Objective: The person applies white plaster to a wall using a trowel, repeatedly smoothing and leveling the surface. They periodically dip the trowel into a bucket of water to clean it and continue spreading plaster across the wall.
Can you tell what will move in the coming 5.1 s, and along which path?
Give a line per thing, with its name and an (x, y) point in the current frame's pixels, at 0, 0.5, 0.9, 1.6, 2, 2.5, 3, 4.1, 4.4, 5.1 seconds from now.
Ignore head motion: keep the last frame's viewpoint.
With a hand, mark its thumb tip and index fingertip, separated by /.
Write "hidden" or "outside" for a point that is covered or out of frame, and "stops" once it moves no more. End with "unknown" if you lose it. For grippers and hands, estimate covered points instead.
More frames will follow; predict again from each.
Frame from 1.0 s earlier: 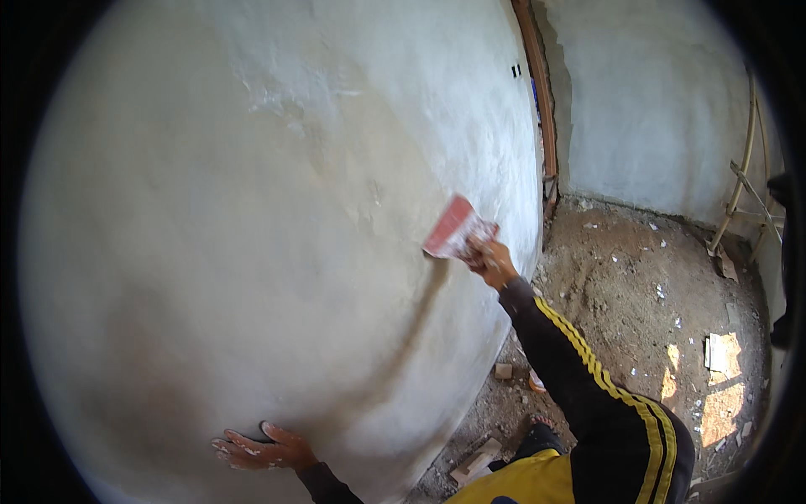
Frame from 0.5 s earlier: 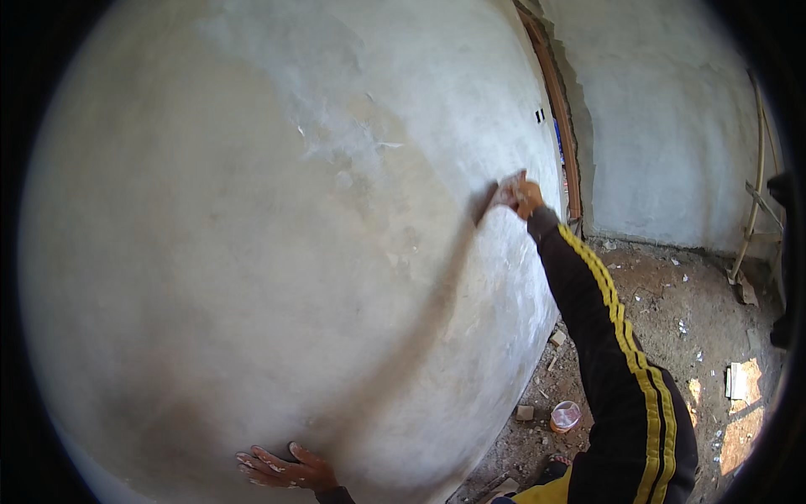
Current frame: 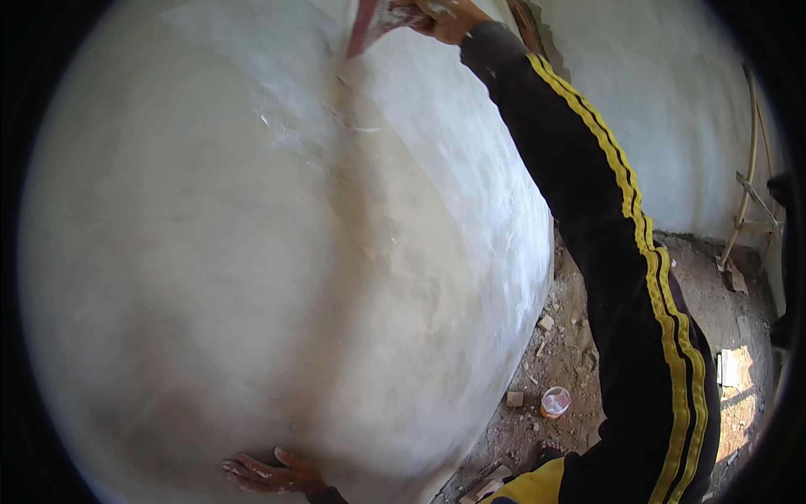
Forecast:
wide red plastic plaster trowel: (375, 20) (475, 167) (206, 42) (529, 389) (511, 439) (525, 434) (534, 438) (544, 413) (547, 415) (556, 410)
narrow red plastic scraper: (555, 401) (555, 401) (555, 401) (555, 401) (555, 401) (555, 401) (557, 404) (569, 389) stops
left hand: (273, 451)/(237, 454) (286, 434)/(247, 442) (280, 444)/(239, 452) (376, 476)/(345, 470) (518, 460)/(520, 457) (521, 442)/(515, 442) (521, 440)/(519, 439) (532, 408)/(537, 405) (533, 408)/(536, 407) (538, 406)/(543, 402)
right hand: (414, 16)/(405, 19) (480, 159)/(480, 160) (237, 68)/(228, 58) (533, 397)/(530, 393) (522, 464)/(515, 454) (566, 427)/(568, 428) (566, 404)/(576, 401) (572, 391)/(574, 386) (576, 391)/(577, 385) (571, 398)/(574, 391)

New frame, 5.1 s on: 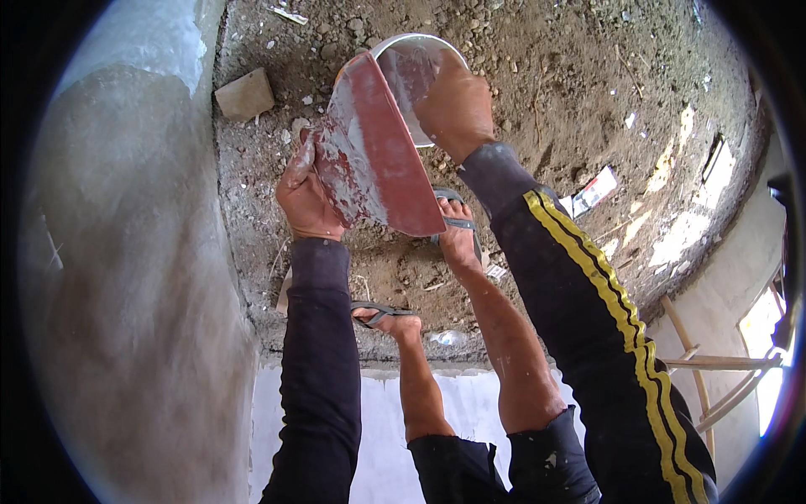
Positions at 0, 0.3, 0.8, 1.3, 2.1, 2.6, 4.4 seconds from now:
wide red plastic plaster trowel: (370, 154) (377, 155) (351, 150) (314, 164) (342, 161) (346, 160) (282, 237)
narrow red plastic scraper: (413, 73) (414, 82) (418, 113) (424, 129) (390, 184) (414, 170) (383, 109)
left hand: (298, 153)/(313, 126) (304, 153)/(321, 124) (279, 165)/(295, 136) (269, 195)/(261, 170) (300, 184)/(294, 157) (305, 180)/(304, 151) (245, 288)/(232, 246)
right hand: (430, 95)/(441, 62) (417, 100)/(425, 72) (458, 126)/(455, 96) (489, 157)/(491, 125) (496, 208)/(502, 189) (460, 206)/(473, 190) (399, 249)/(407, 200)

